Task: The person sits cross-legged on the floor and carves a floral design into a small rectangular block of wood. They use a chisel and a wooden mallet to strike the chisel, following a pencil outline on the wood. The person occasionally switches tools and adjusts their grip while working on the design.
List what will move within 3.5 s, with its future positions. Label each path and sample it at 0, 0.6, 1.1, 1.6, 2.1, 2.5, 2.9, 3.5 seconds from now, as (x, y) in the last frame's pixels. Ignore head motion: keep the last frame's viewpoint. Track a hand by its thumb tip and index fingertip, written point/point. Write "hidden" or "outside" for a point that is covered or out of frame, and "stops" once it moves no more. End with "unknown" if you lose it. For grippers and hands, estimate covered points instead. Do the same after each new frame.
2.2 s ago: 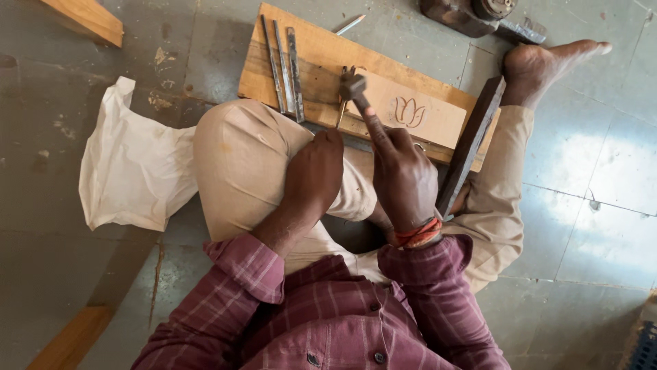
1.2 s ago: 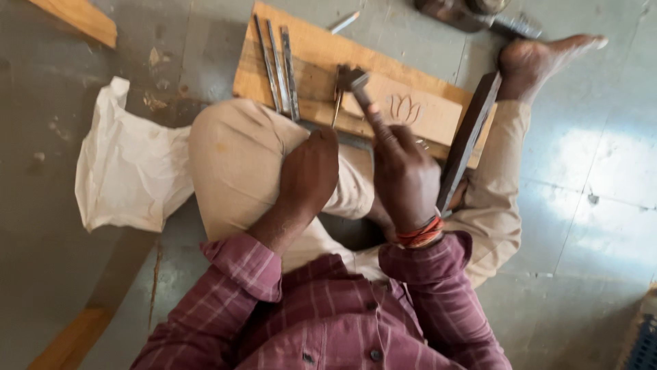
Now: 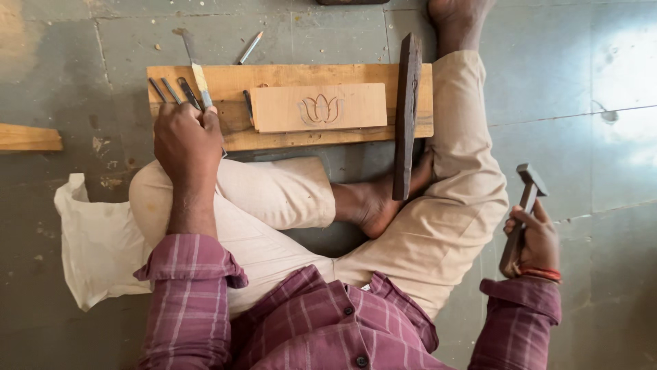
small metal hammer: (523, 214) (483, 236) (496, 204) stops
flat chisel with yellowish band: (198, 74) (182, 89) (194, 92) (194, 92) (194, 92) (194, 92) (194, 92) hidden
thin steel carving gouge: (160, 94) (160, 94) (158, 97) (163, 97) (169, 96) (255, 89) (240, 115) hidden
dark wooden mallet bar: (407, 116) (407, 116) (398, 113) (399, 114) (394, 106) (397, 112) (392, 128) (393, 143)
left hand: (213, 109)/(201, 124) (194, 95)/(191, 118) (184, 103)/(173, 108) (180, 116)/(172, 126) (192, 97)/(180, 93) (259, 88)/(253, 76) (245, 111)/(233, 105) (252, 113)/(242, 120)
right hand: (517, 207)/(521, 192) (489, 216)/(505, 205) (404, 150)/(431, 125) (388, 153)/(407, 121) (389, 153)/(407, 124) (388, 157)/(410, 127) (383, 155)/(403, 126) (383, 148)/(394, 128)

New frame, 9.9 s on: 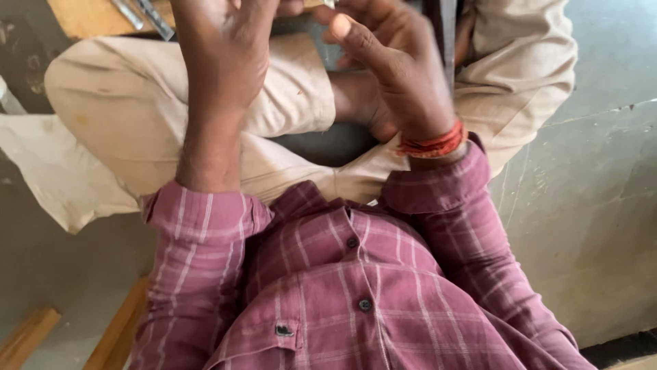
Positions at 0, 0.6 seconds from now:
thin steel carving gouge: (328, 4) (327, 19)
right hand: (350, 22)/(342, 6) (371, 53)/(364, 48)

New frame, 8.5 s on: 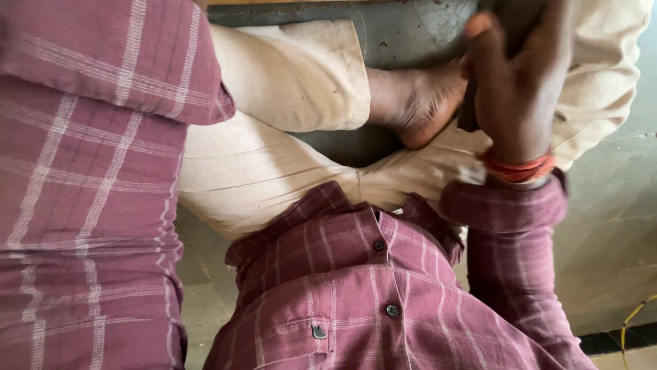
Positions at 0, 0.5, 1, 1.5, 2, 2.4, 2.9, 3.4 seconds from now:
dark wooden mallet bar: (503, 36) (531, 25) (602, 7) (582, 37) (575, 33) (574, 29) (572, 31) outside
right hand: (495, 35)/outside (508, 8)/outside (539, 56)/(582, 9) (524, 72)/(535, 56) (524, 59)/(530, 49) (521, 54)/(530, 45) (529, 46)/(532, 36) outside

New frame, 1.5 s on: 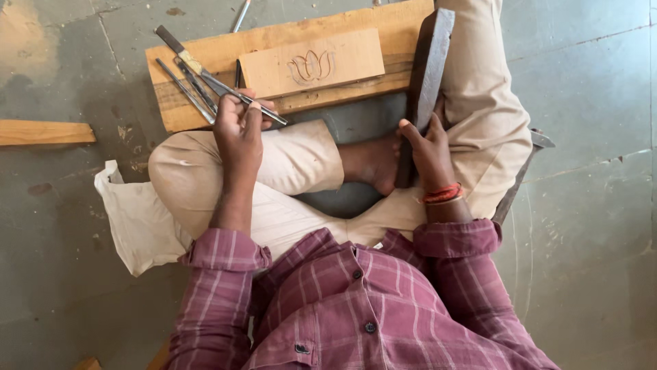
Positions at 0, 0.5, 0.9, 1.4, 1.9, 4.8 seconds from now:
thin steel carving gouge: (242, 98) (225, 75) (236, 66) (241, 66) (243, 52) (271, 33)
dark wooden mallet bar: (424, 98) (423, 97) (420, 95) (421, 96) (335, 56) outside
left hand: (254, 106)/(252, 98) (240, 73)/(232, 68) (253, 64)/(245, 59) (257, 64)/(249, 60) (260, 59)/(251, 51) (276, 44)/(275, 43)
right hand: (401, 124)/(409, 114) (402, 117)/(407, 111) (397, 115)/(405, 109) (401, 110)/(406, 105) (352, 95)/(367, 34) (343, 10)/outside

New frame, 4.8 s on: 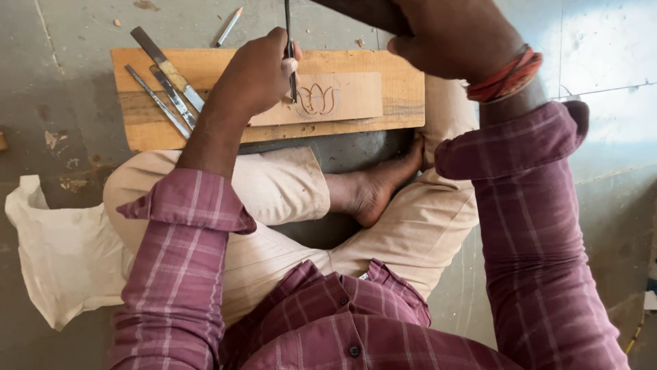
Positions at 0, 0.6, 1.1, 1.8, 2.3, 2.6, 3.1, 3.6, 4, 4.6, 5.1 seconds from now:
thin steel carving gouge: (291, 46) (296, 46) (294, 50) (287, 52) (287, 58) (286, 61) (254, 98) (358, 129) (377, 114) (367, 106) (366, 105)
dark wooden mallet bar: (380, 12) (389, 16) (404, 15) (393, 12) (405, 74) (411, 105) (420, 150) (411, 157) (406, 160) (405, 157) (446, 128)
left hand: (295, 59)/(292, 57) (297, 63)/(293, 57) (298, 64)/(291, 58) (296, 65)/(285, 59) (296, 71)/(287, 65) (296, 72)/(286, 67) (273, 105)/(273, 97) (372, 121)/(377, 99) (406, 107)/(404, 111) (394, 93)/(395, 98) (389, 91)/(393, 94)
right hand: (388, 44)/(391, 7) (402, 46)/(405, 10) (393, 36)/(409, 15) (390, 35)/(401, 17) unknown

